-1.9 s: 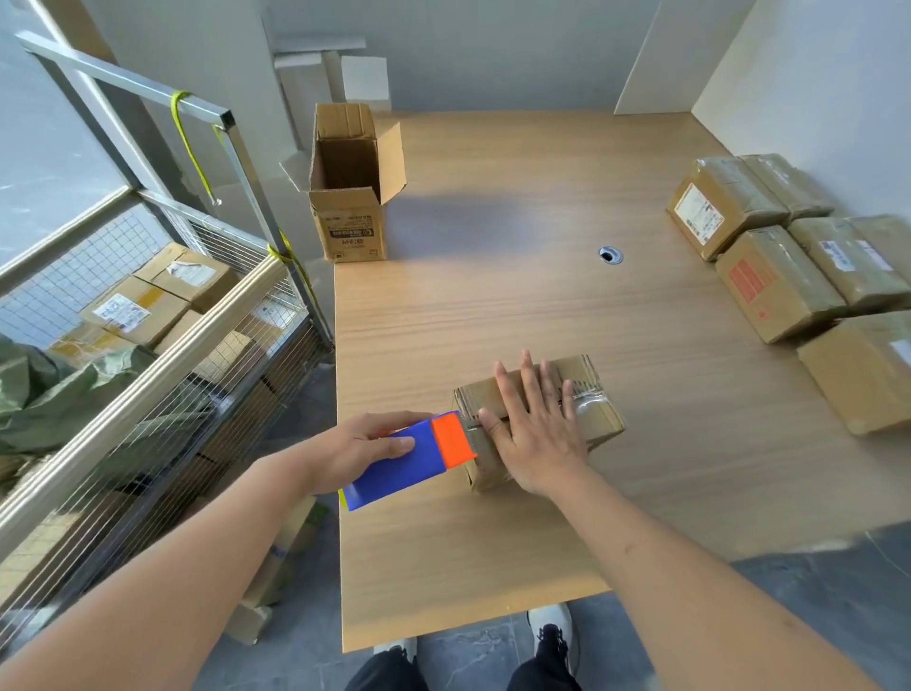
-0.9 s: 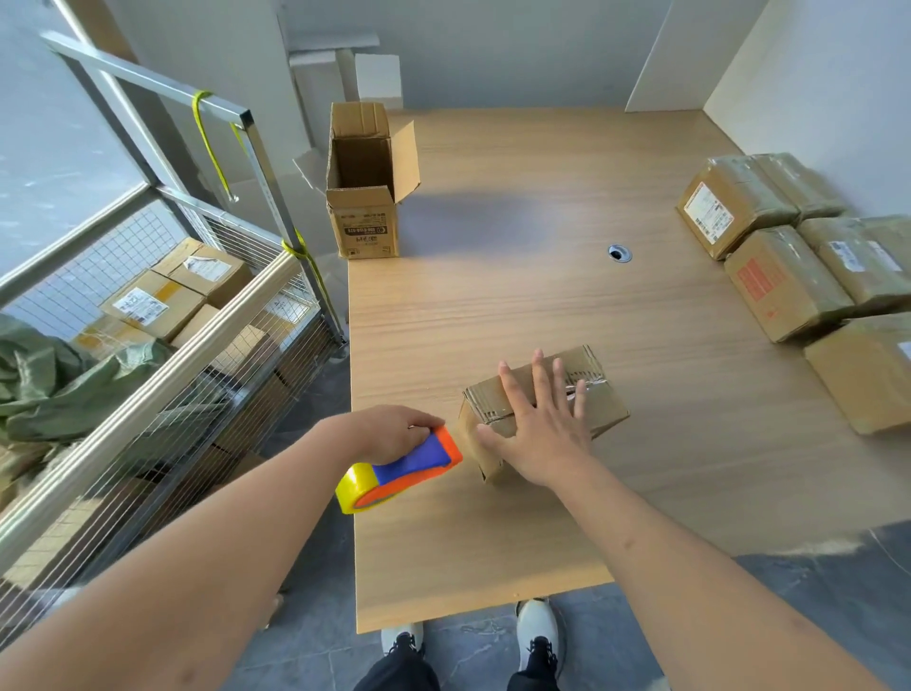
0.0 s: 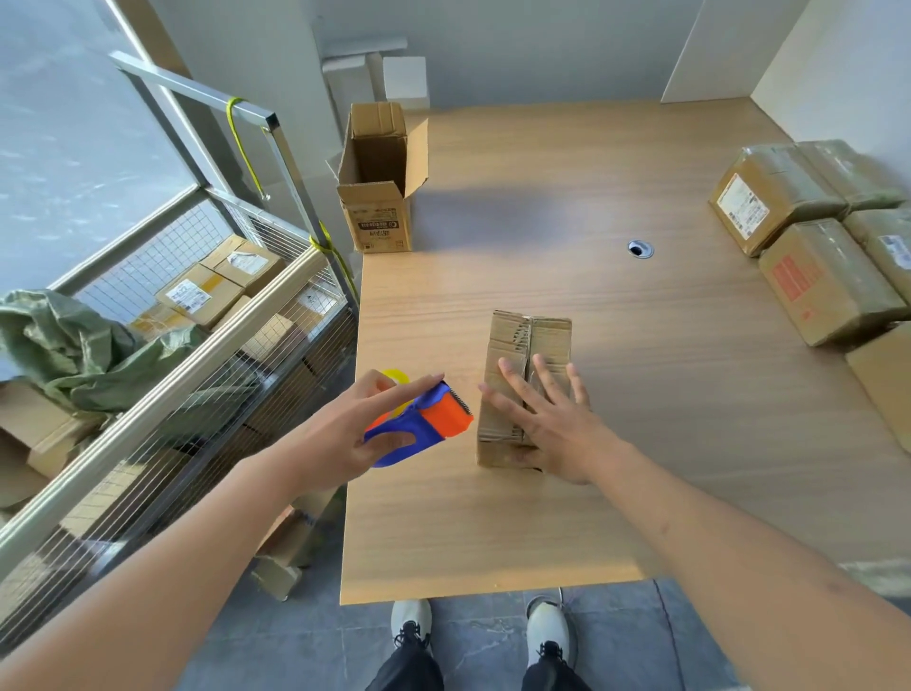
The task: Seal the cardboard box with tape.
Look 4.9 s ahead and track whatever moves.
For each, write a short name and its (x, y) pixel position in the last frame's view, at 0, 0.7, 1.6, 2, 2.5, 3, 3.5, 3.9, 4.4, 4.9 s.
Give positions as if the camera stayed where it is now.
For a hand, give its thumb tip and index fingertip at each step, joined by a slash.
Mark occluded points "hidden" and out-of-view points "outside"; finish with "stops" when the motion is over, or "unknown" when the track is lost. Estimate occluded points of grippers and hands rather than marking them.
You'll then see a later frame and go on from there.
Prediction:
blue and orange tape dispenser: (417, 419) (470, 410) (397, 459) (397, 448) (403, 435) (426, 454) (414, 415) (413, 380) (404, 390) (420, 400)
small taped cardboard box: (524, 386) (531, 389) (531, 389) (531, 389) (527, 378) (525, 372) (529, 358) (546, 373) (521, 354) (509, 366)
left hand: (410, 431)/(434, 370) (453, 425)/(496, 367) (404, 441)/(442, 403) (406, 429)/(441, 399) (414, 418)/(445, 388) (449, 428)/(463, 405) (428, 398)/(438, 360) (411, 385)/(430, 326) (399, 404)/(428, 348) (408, 421)/(445, 369)
right hand: (505, 449)/(487, 382) (513, 380)/(507, 388) (608, 422)/(606, 430) (582, 423)/(578, 433) (489, 410)/(489, 368) (477, 425)/(485, 381) (517, 422)/(506, 353) (545, 406)/(531, 347) (477, 407)/(496, 344) (461, 388)/(462, 395)

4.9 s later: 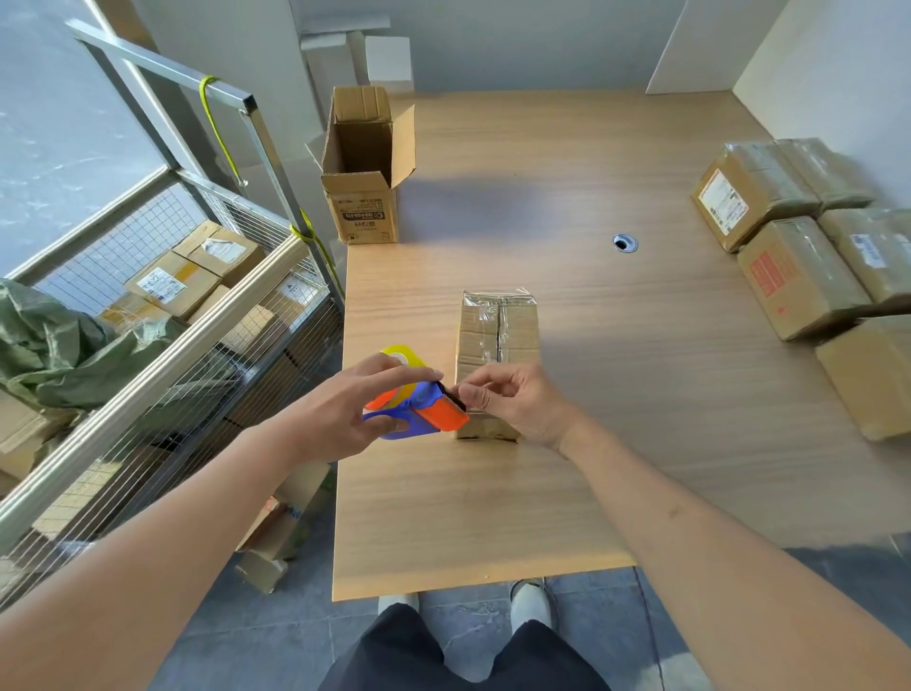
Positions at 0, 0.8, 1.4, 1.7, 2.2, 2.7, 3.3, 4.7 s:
blue and orange tape dispenser: (413, 400) (439, 440) (385, 419) (395, 421) (399, 417) (390, 432) (393, 436) (396, 424)
left hand: (401, 421)/(438, 370) (441, 443)/(474, 388) (401, 409)/(432, 377) (410, 407)/(442, 377) (416, 399)/(447, 374) (395, 412)/(425, 387) (413, 403)/(412, 411) (429, 407)/(433, 377)
right hand: (455, 389)/(455, 394) (490, 408)/(489, 411) (548, 409)/(549, 420) (555, 418)/(556, 430) (572, 391)/(584, 366) (487, 411)/(480, 371) (468, 409)/(471, 372) (458, 477)/(476, 387)

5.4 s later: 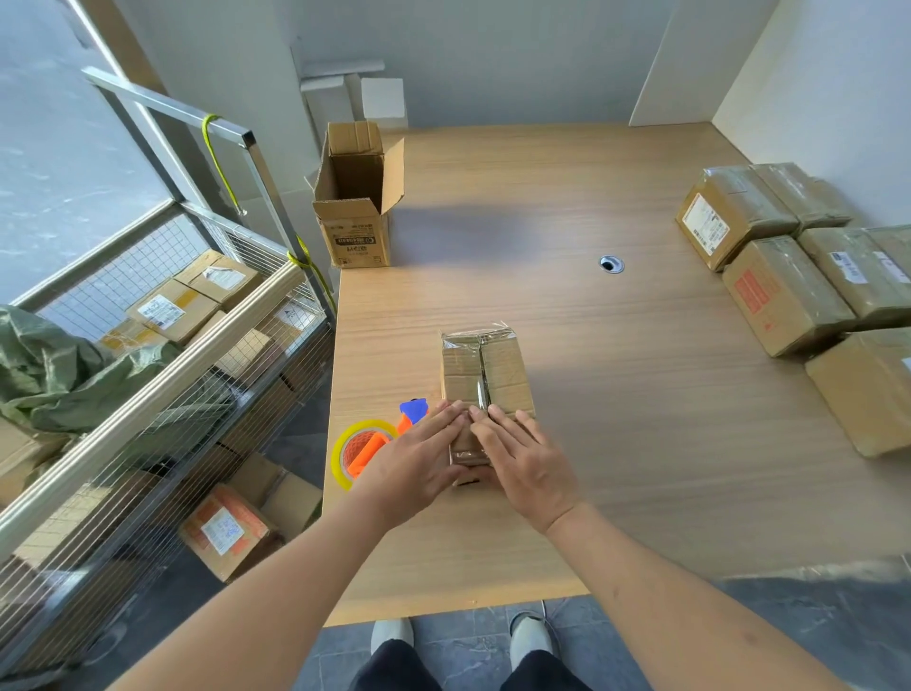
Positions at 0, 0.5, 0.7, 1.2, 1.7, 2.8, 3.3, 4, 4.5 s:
small taped cardboard box: (485, 399) (487, 402) (488, 401) (493, 401) (494, 401) (526, 436) (529, 425) (575, 400) (560, 386)
left hand: (466, 467)/(462, 411) (472, 472)/(471, 427) (481, 474)/(469, 437) (505, 470)/(482, 432) (513, 478)/(500, 422) (507, 449)/(507, 415) (523, 465)/(518, 419) (579, 456)/(578, 409) (557, 448)/(572, 402)
right hand: (485, 456)/(480, 418) (514, 445)/(496, 436) (525, 455)/(505, 430) (532, 449)/(526, 445) (548, 462)/(554, 431) (586, 422)/(576, 386) (552, 418)/(555, 377) (580, 467)/(578, 417) (587, 453)/(576, 401)

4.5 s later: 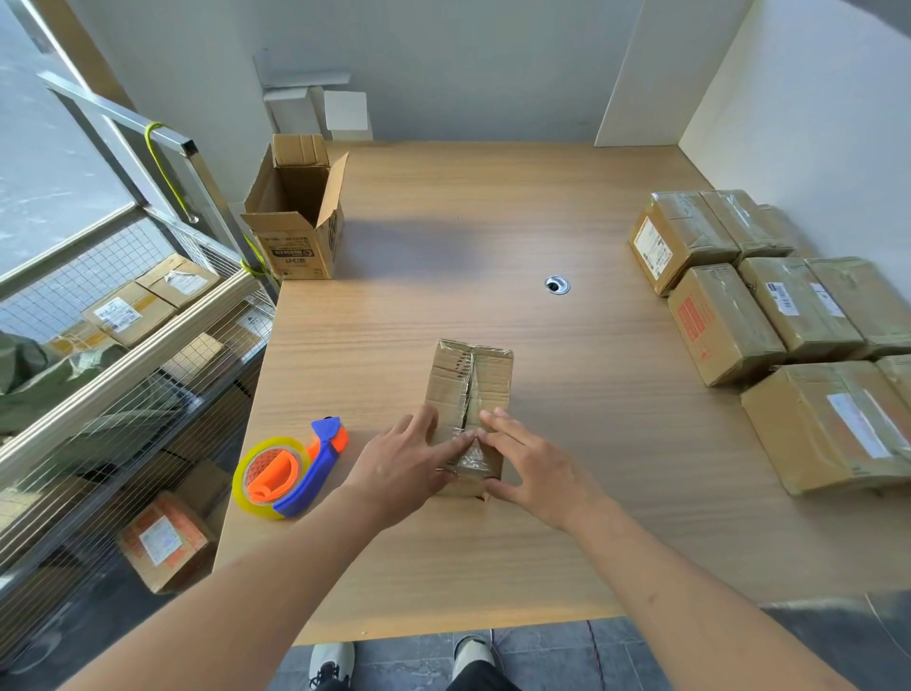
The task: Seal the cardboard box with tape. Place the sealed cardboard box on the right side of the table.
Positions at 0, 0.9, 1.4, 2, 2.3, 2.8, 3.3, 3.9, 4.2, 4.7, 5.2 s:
small taped cardboard box: (468, 410) (480, 387) (479, 386) (479, 387) (478, 381) (477, 376) (477, 376) (486, 382) (529, 354) (613, 346) (761, 308)
left hand: (452, 476)/(471, 428) (463, 450)/(473, 406) (449, 444)/(471, 402) (446, 441)/(470, 406) (439, 419)/(467, 392) (428, 401)/(452, 362) (424, 404)/(454, 363) (429, 394)/(441, 348) (465, 349)/(468, 305) (538, 321)/(541, 272) (667, 275)/(666, 231)
right hand: (483, 482)/(478, 427) (520, 438)/(529, 395) (513, 441)/(517, 394) (461, 451)/(498, 384) (448, 452)/(496, 391) (440, 431)/(483, 363) (434, 433)/(480, 365) (457, 420)/(488, 366) (499, 383)/(534, 328) (575, 369)/(627, 306) (725, 336)/(787, 265)

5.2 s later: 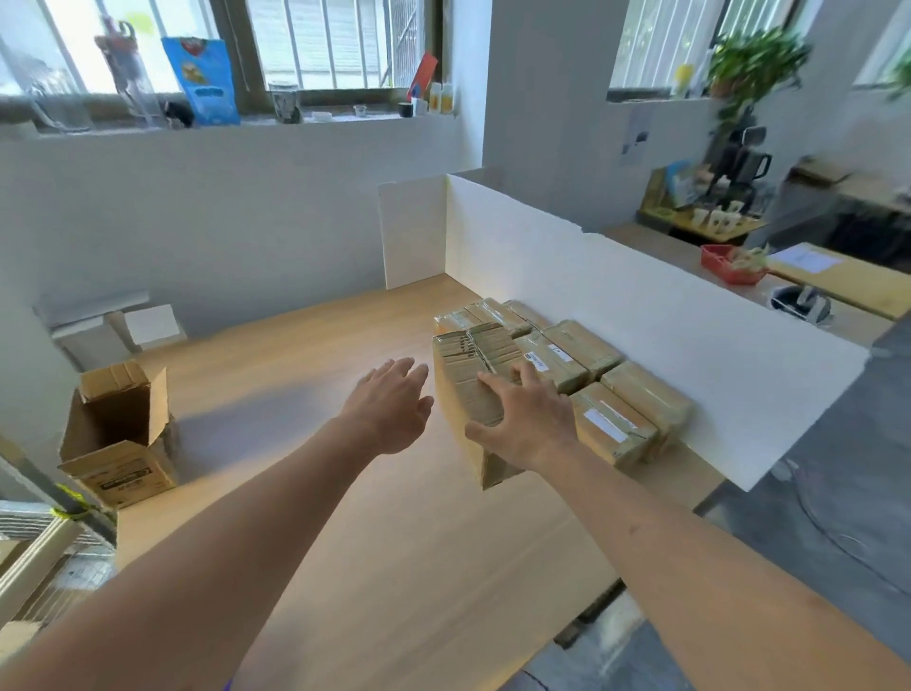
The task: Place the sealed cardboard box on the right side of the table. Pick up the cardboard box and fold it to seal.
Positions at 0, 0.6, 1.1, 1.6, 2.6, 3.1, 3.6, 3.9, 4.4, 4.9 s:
small taped cardboard box: (481, 398) (526, 335) (479, 334) (445, 321) (432, 352) stops
left hand: (428, 397)/(421, 368) (498, 335)/(481, 318) (459, 324)/(444, 312) (431, 332)/(421, 325) (421, 349)/(415, 337) (419, 343)/(410, 333) (418, 338)/(405, 327) (424, 327)/(409, 316) (395, 318)/(375, 304) (215, 364)/(203, 344)
right hand: (466, 423)/(483, 370) (536, 342)/(536, 309) (483, 333)/(484, 310) (443, 327)/(447, 308) (427, 353)/(436, 335) (441, 336)/(439, 328) (438, 325)/(439, 327) (445, 315)/(445, 318) (420, 304)/(420, 309) (227, 358)/(244, 361)

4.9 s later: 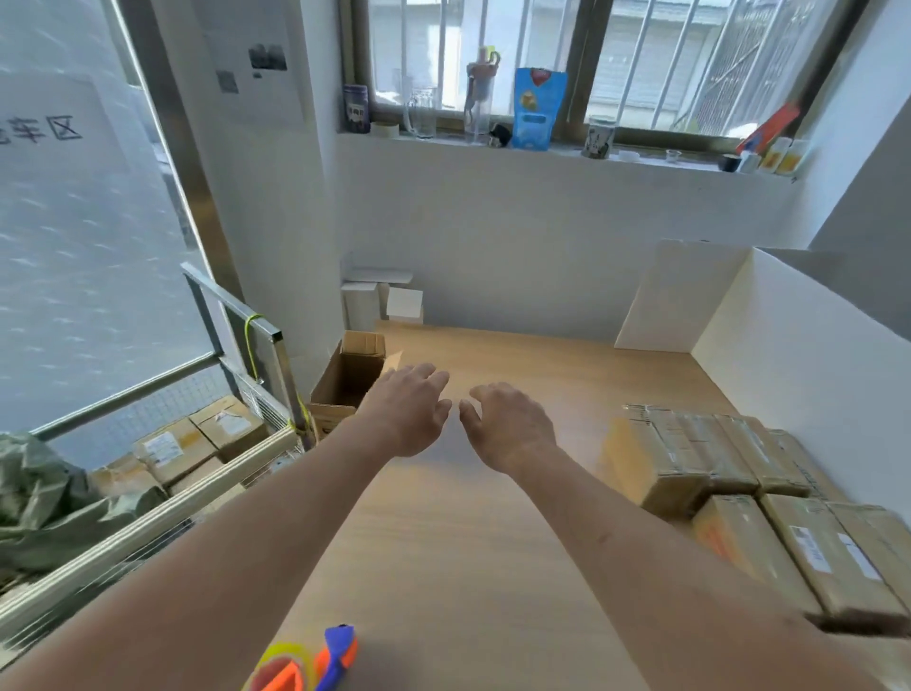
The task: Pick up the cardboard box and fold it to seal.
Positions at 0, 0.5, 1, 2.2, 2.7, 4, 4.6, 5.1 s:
cardboard box with black printed logo: (350, 385) (350, 385) (362, 389) (466, 561) (502, 668) outside outside outside
left hand: (451, 399)/(448, 371) (321, 390)/(322, 376) (298, 407)/(303, 389) (422, 543)/(423, 533) outside/(508, 682) outside/(494, 686) (439, 684)/(403, 633) outside/(305, 641)
right hand: (464, 399)/(474, 403) (330, 394)/(341, 394) (330, 421)/(326, 413) (556, 548)/(537, 547) (613, 660)/(602, 656) (584, 686)/(593, 595) outside/(530, 654) outside/(531, 675)

